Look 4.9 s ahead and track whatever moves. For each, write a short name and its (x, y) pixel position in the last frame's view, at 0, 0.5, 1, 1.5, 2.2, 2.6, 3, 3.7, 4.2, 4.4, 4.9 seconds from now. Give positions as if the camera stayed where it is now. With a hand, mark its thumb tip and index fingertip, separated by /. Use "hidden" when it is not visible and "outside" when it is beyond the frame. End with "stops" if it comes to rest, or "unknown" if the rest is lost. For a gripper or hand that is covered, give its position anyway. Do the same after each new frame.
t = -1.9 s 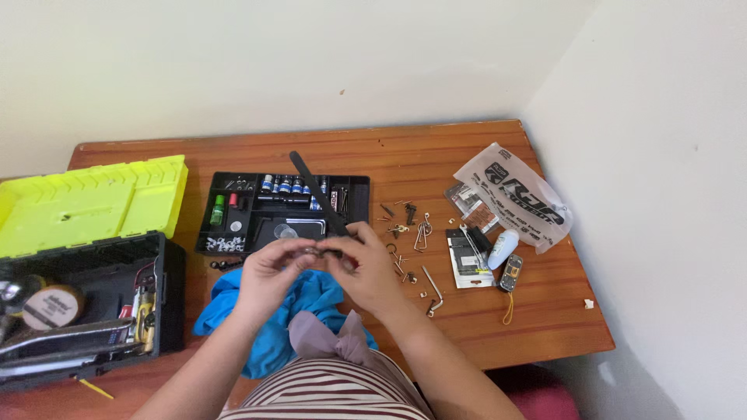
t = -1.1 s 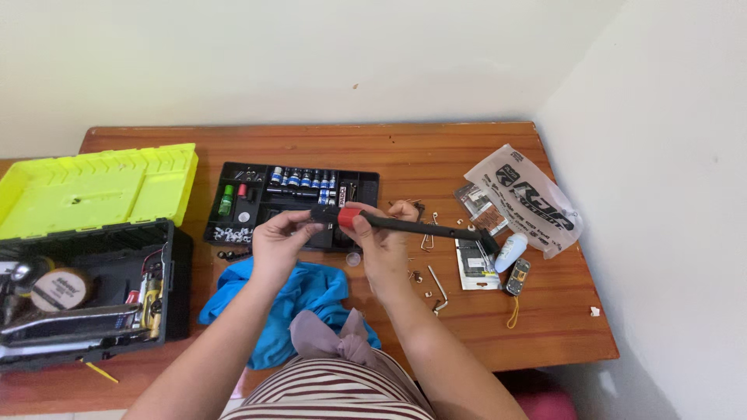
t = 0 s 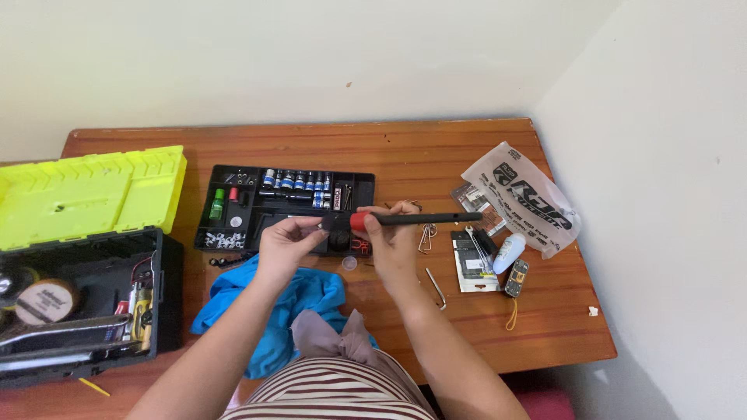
black brush with red collar: (403, 219) (400, 225) (398, 235) (398, 233) (390, 243) (381, 243) (377, 250) (384, 252) (373, 243) (361, 258) (381, 247)
small silver screw: (320, 225) (317, 231) (312, 233) (310, 232) (308, 225) (302, 226) (298, 230) (297, 240) (301, 235) (301, 235) (262, 206)
left hand: (322, 234)/(321, 222) (316, 240)/(314, 230) (314, 241)/(312, 231) (314, 240)/(306, 234) (298, 228)/(308, 220) (287, 225)/(302, 224) (285, 228)/(297, 231) (283, 234)/(297, 236) (291, 232)/(297, 232) (292, 234)/(303, 229) (282, 231)/(285, 222)
right hand: (371, 217)/(390, 211) (366, 220)/(385, 215) (359, 232)/(377, 228) (361, 229)/(378, 224) (349, 238)/(370, 234) (343, 239)/(361, 234) (339, 242)/(354, 239) (341, 247)/(360, 242) (340, 242)/(354, 238) (327, 254)/(340, 247) (348, 242)/(362, 239)

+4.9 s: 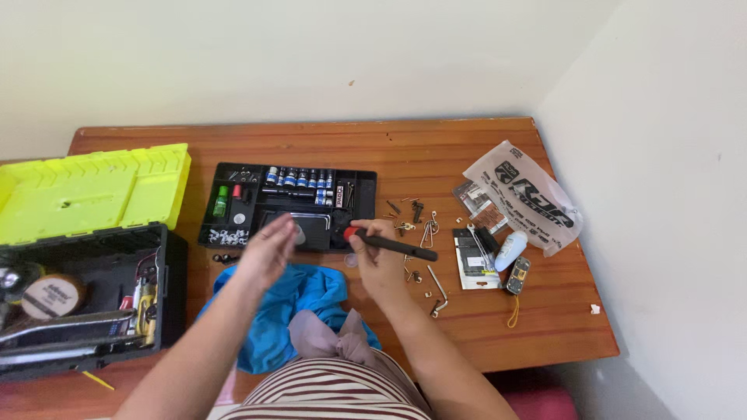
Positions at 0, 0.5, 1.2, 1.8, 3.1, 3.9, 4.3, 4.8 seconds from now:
black brush with red collar: (385, 243) (442, 246) (515, 292) (513, 302) (490, 266) (322, 281) (352, 244) (341, 278)
small silver screw: (266, 202) (236, 180) hidden hidden hidden hidden hidden hidden
thick black bolt: (418, 211) (418, 211) (418, 211) (418, 211) (384, 215) (278, 243) (290, 239) (291, 240)
left hand: (286, 227)/(289, 219) (237, 185)/(233, 179) (291, 175)/(288, 168) (375, 204)/(379, 192) (373, 228)/(378, 218) (269, 254)/(280, 239) (279, 247)/(290, 237) (280, 246)/(291, 235)
right hand: (353, 237)/(367, 234) (411, 236)/(425, 237) (504, 281)/(505, 282) (496, 303)/(504, 289) (484, 269)/(471, 263) (280, 260)/(287, 252) (303, 238)/(313, 228) (292, 254)/(303, 242)

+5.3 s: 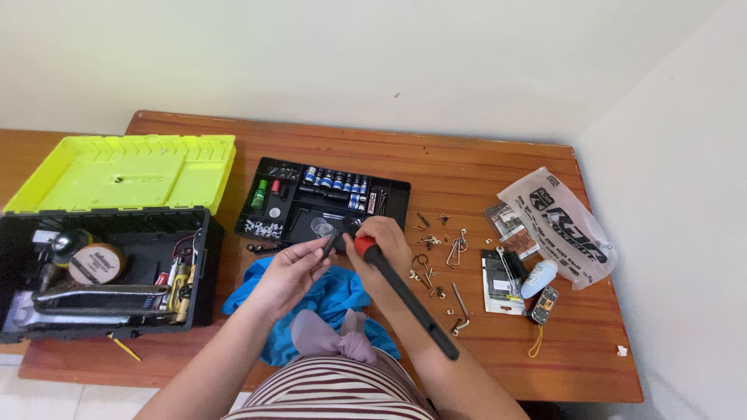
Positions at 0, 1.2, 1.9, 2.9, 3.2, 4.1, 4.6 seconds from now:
black brush with red collar: (399, 288) (423, 244) (412, 231) (400, 271) (384, 265) (394, 268) (396, 278)
thick black bolt: (329, 245) (325, 244) (309, 238) (314, 246) stops
left hand: (317, 252)/(330, 242) (325, 258)/(324, 220) (315, 246)/(307, 235) (305, 239)/(302, 248) (309, 238)/(311, 251) (317, 245)/(314, 256) (318, 245)/(308, 259)
right hand: (347, 239)/(364, 234) (345, 246)/(361, 236) (351, 240)/(366, 234) (344, 242)/(358, 234) (339, 248)/(351, 237) (338, 245)/(353, 238) (335, 256)/(349, 245)

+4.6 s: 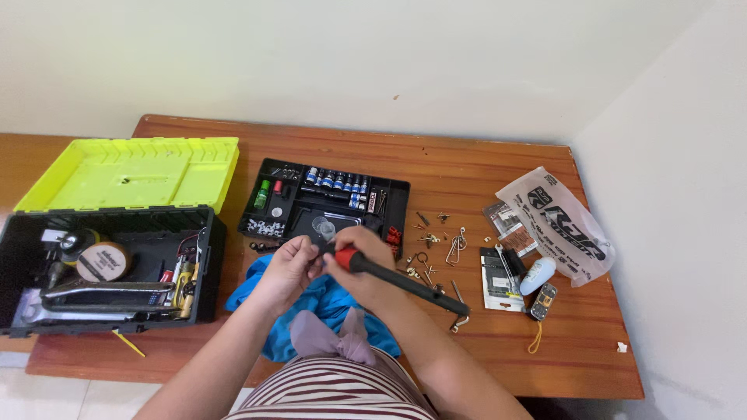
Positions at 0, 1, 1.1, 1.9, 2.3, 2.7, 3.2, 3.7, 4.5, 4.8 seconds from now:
black brush with red collar: (391, 276) (394, 257) (396, 260) (384, 252) (379, 256) (373, 256) (464, 242) (467, 279) (497, 305) (488, 308)
thick black bolt: (316, 247) hidden hidden (309, 244) (308, 243) (313, 245) (325, 244) (335, 239) (380, 224) (386, 218)
left hand: (316, 245)/(306, 259) (320, 252)/(302, 260) (321, 253)/(303, 260) (319, 247)/(302, 248) (317, 249)/(299, 249) (319, 254)/(305, 253) (327, 249)/(311, 245) (335, 237)/(335, 228) (385, 231)/(380, 214) (392, 226)/(390, 212)
right hand: (331, 255)/(345, 244) (342, 245)/(355, 236) (342, 243)/(356, 235) (331, 244)/(343, 234) (327, 250)/(336, 234) (332, 244)/(343, 228) (408, 229)/(419, 225) (434, 287)/(455, 279) (476, 334)/(497, 319) (474, 338)/(494, 322)

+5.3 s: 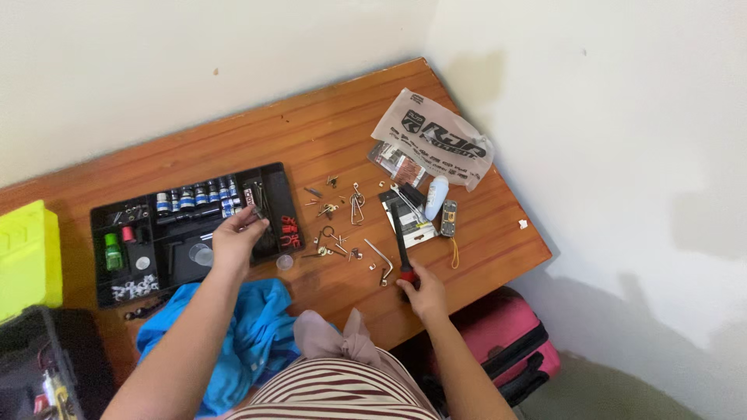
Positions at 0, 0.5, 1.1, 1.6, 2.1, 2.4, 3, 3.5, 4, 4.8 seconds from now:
black brush with red collar: (402, 251) (400, 240) (406, 212) (406, 220) (416, 227) (370, 210) (289, 227) (263, 230) (276, 228) (303, 244)
thick black bolt: (252, 217) (243, 187) (243, 184) hidden hidden hidden hidden hidden hidden hidden
short dark screw: (327, 208) (327, 208) (327, 208) (308, 216) (285, 226) (268, 234) (203, 277) (203, 281) (209, 272) (224, 266)
left hand: (264, 221)/(255, 205) (247, 197)/(238, 182) (247, 192)/(241, 177) (308, 214)/(311, 206) (308, 227)/(300, 221) (276, 239)/(264, 235) (204, 291)/(189, 285) (196, 287)/(186, 281) (206, 286)/(197, 277) (215, 279)/(215, 272)
right hand: (398, 281)/(412, 258) (391, 274)/(403, 250) (390, 250)/(405, 228) (391, 256)/(409, 234) (381, 251)/(403, 231) (327, 237)/(344, 215) (224, 269)/(239, 242) (217, 272)/(229, 244) (224, 263)/(236, 239) (242, 274)/(257, 249)

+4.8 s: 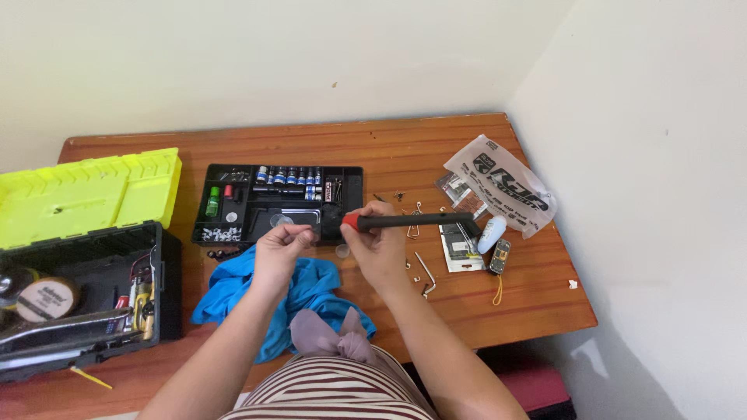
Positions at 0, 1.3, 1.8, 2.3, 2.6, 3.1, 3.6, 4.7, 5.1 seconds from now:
black brush with red collar: (399, 220) (391, 223) (393, 226) (447, 222) (462, 216) (471, 222) (492, 230) (462, 233) (429, 219)
left hand: (308, 236)/(309, 231) (304, 231)/(317, 238) (317, 236)/(329, 240) (326, 195)/(322, 193) (321, 177)/(321, 169) (323, 166)/(327, 160) (354, 177)/(356, 171) (375, 211)/(379, 206) (349, 224)/(357, 218)
right hand: (344, 230)/(363, 213) (344, 235)/(357, 217) (353, 236)/(369, 219) (404, 226)/(419, 214) (418, 217)/(436, 206) (428, 219)/(444, 210) (448, 223)/(466, 216) (418, 232)/(436, 220) (381, 221)/(395, 207)

